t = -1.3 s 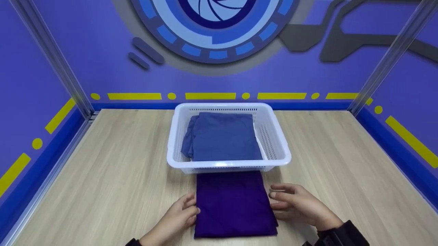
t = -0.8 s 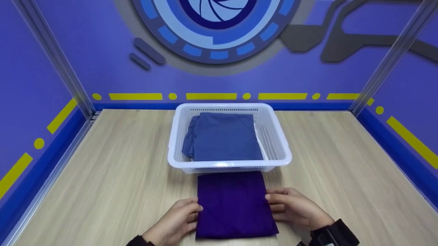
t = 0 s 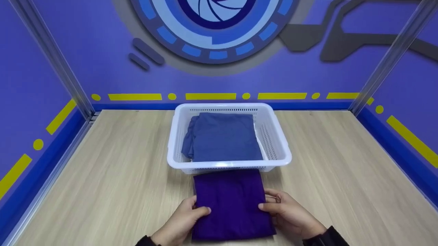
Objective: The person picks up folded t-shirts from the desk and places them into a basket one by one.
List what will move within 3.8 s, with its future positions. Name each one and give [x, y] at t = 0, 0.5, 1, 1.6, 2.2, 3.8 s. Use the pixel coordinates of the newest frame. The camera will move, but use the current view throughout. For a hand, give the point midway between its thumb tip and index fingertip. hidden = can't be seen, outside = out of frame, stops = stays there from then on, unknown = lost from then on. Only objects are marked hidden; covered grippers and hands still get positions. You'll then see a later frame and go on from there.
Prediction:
folded purple t-shirt: [231, 204] [235, 202] [238, 187] [229, 144] [225, 132] hidden
left hand: [214, 207] [214, 201] [213, 186] [205, 143] [201, 132] unknown
right hand: [257, 202] [264, 195] [272, 180] [264, 143] [254, 130] unknown

